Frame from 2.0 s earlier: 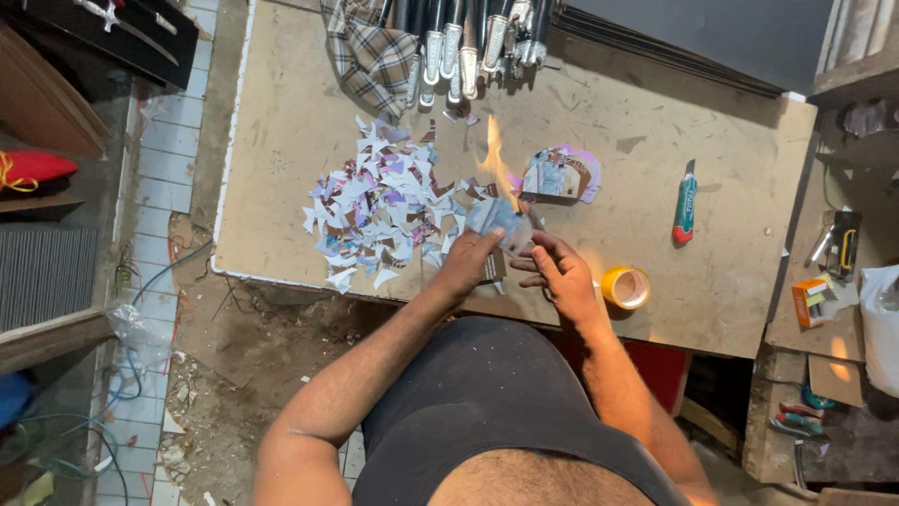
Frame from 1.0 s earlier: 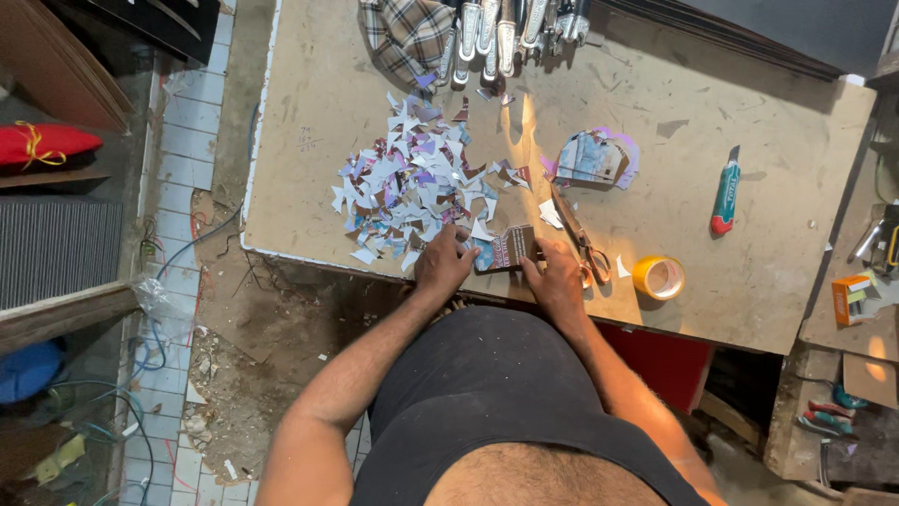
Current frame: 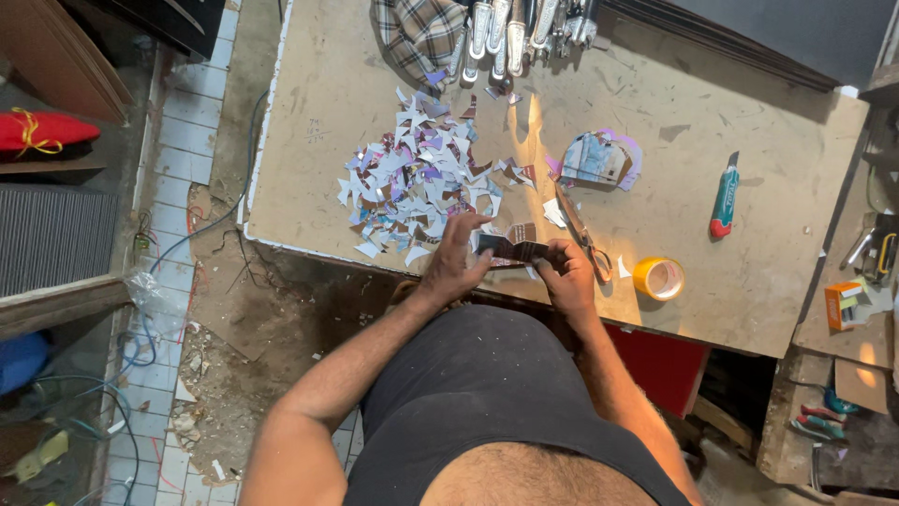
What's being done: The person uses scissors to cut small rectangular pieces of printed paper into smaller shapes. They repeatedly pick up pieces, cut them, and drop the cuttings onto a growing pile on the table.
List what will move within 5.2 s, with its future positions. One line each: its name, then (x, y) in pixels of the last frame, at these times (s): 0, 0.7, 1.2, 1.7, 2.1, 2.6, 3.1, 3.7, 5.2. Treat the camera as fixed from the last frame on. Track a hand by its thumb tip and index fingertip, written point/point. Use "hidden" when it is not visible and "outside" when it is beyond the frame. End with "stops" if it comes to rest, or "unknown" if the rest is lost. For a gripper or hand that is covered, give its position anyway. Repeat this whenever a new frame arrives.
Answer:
large metal scissors: (582, 236) (582, 236) (582, 236) (583, 247) (592, 261) (563, 270) (549, 282) (534, 279) (518, 273)
blue and brown printed card: (511, 250) (515, 248) (535, 203) (483, 227) (515, 250) (528, 261) (511, 278) (487, 289) (476, 232)
left hand: (489, 253)/(486, 221) (494, 255)/(508, 237) (535, 193)/(539, 194) (478, 212)/(489, 213) (519, 227)/(533, 218) (534, 238)/(542, 237) (525, 251)/(530, 257) (513, 265)/(521, 273) (492, 226)/(498, 223)
right hand: (536, 258)/(542, 248) (519, 264)/(522, 245) (535, 229)/(537, 214) (570, 282)/(580, 276) (548, 318)/(549, 300) (517, 331)/(514, 305) (536, 332)/(529, 305) (532, 322)/(543, 317) (505, 317)/(509, 283)

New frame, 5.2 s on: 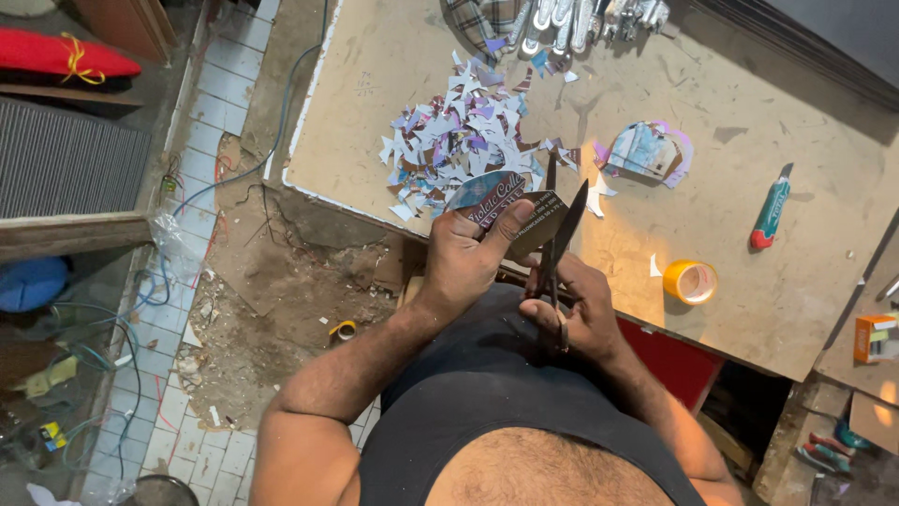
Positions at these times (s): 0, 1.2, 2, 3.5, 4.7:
large metal scissors: (549, 260) (623, 253) (586, 262) (887, 442) (887, 442)
blue and brown printed card: (508, 214) (571, 311) (518, 251) (702, 225) (702, 225)
blue and brown printed card: hidden hidden hidden (612, 274) (632, 274)
left hand: (526, 210)/(531, 208) (599, 288)/(593, 277) (500, 227)/(513, 231) (615, 304)/(642, 258) (617, 253)/(646, 243)
right hand: (523, 305)/(531, 272) (617, 275)/(614, 265) (588, 280)/(609, 280) (584, 244)/(620, 231) (631, 269)/(648, 253)

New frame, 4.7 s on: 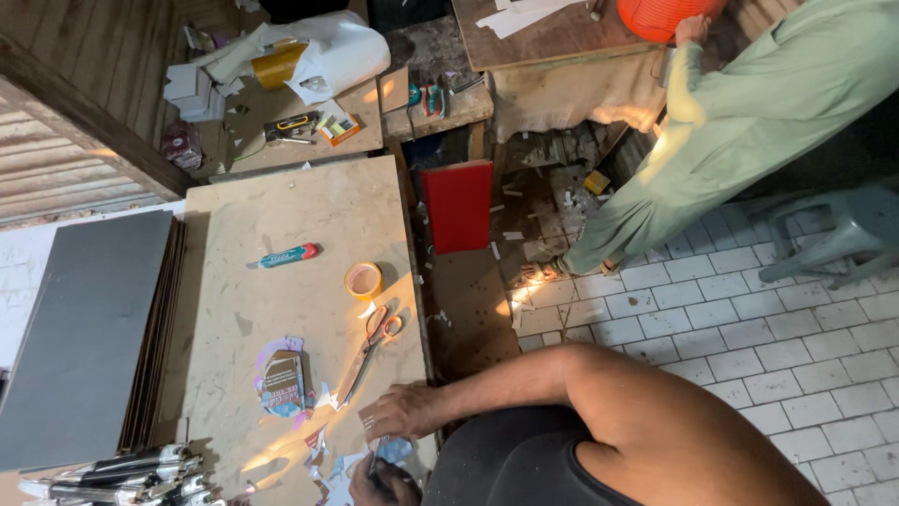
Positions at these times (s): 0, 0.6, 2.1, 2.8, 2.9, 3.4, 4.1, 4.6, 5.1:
large metal scissors: (367, 347) (367, 347) outside outside outside (453, 486) (434, 487) (399, 468) outside
blue and brown printed card: (391, 450) (372, 483) outside outside outside outside outside outside outside
left hand: (383, 462)/(364, 447) (380, 483)/(344, 481) outside outside outside outside outside outside outside
right hand: (393, 435)/(373, 435) (393, 458)/(382, 453) outside outside outside outside outside outside outside

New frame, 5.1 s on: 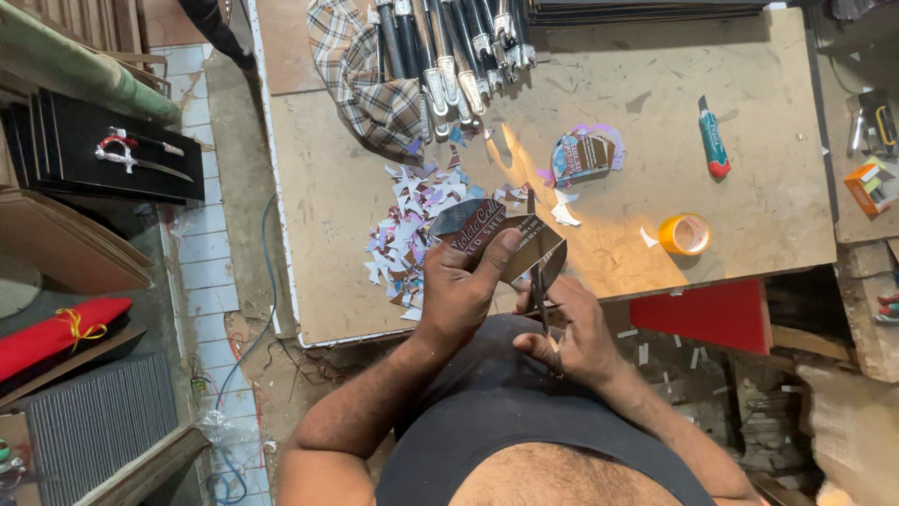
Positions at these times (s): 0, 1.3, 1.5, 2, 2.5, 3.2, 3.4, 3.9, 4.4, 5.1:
large metal scissors: (539, 288) (546, 289) (549, 279) (607, 219) outside stops
blue and brown printed card: (499, 236) (505, 264) (503, 254) (532, 244) (597, 139) stops
left hand: (513, 240)/(521, 232) (519, 276)/(523, 282) (514, 258)/(517, 265) (519, 239)/(518, 251) (542, 269)/(539, 235) (524, 268)/(533, 236) (520, 265)/(532, 235) (536, 254)/(552, 228) (566, 254)/(580, 221) (612, 250)/(629, 218)
right hand: (520, 345)/(523, 289) (533, 337)/(558, 334) (543, 316)/(559, 307) (574, 246)/(577, 235) (632, 165)/(672, 142) (557, 256)/(571, 246) (559, 257)/(573, 242) (579, 249)/(592, 238) (599, 255)/(615, 231) (636, 236)/(641, 221)

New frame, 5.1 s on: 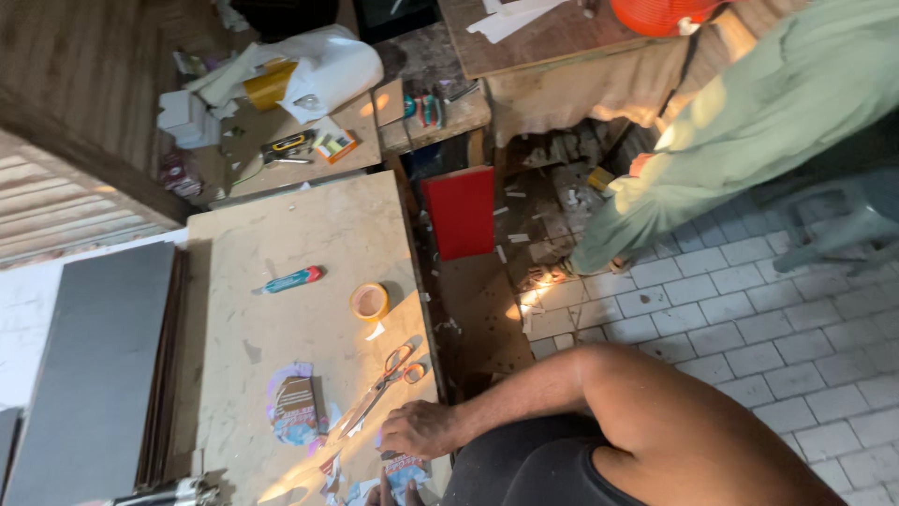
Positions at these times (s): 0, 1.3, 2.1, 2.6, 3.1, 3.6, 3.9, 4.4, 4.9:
large metal scissors: (382, 385) (382, 385) (382, 385) (382, 385) (382, 385) (382, 385) (382, 385) (382, 385) outside
blue and brown printed card: (405, 475) (405, 475) (406, 441) (404, 470) (402, 505) outside outside outside outside
right hand: (396, 454)/(382, 448) (414, 439)/(407, 416) (411, 441)/(396, 444) (406, 443)/(394, 455) (419, 497)/(398, 501) outside outside outside (462, 494)/(450, 485)

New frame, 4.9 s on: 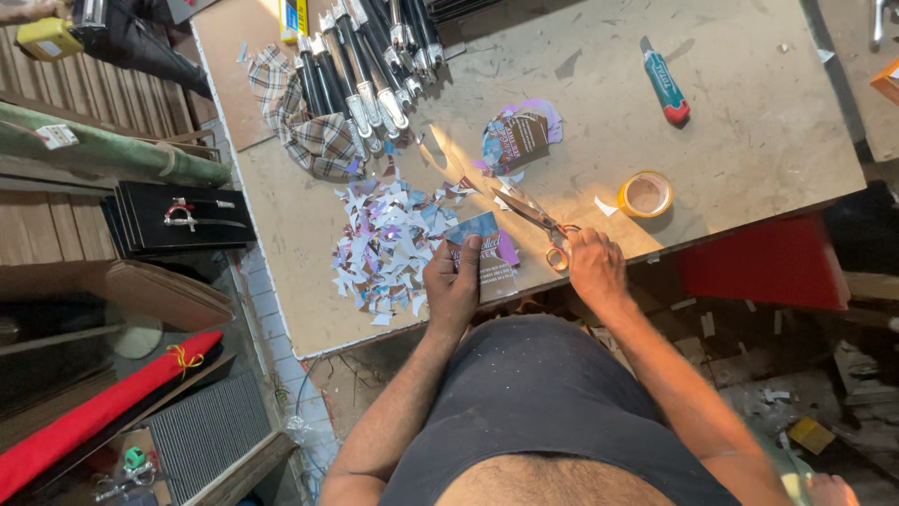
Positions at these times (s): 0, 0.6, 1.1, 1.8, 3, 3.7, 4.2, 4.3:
large metal scissors: (548, 225) (501, 275) (348, 355) (348, 360) (377, 335) (447, 468) (366, 436) (368, 404)
blue and brown printed card: (482, 253) (412, 284) (365, 326) (361, 341) (377, 326) (385, 307) (379, 290) (391, 293)
left hand: (473, 243)/(481, 247) (406, 267)/(420, 277) (360, 306)/(375, 305) (361, 316)/(369, 318) (373, 301)/(386, 311) (397, 323)/(409, 327) (403, 296)/(422, 298) (405, 305)/(426, 299)
right hand: (566, 251)/(572, 237) (533, 313)/(534, 305) (368, 413)/(391, 361) (391, 395)/(399, 372) (407, 377)/(421, 364) (422, 361)/(434, 358) (397, 402)/(429, 359) (398, 405)/(430, 359)

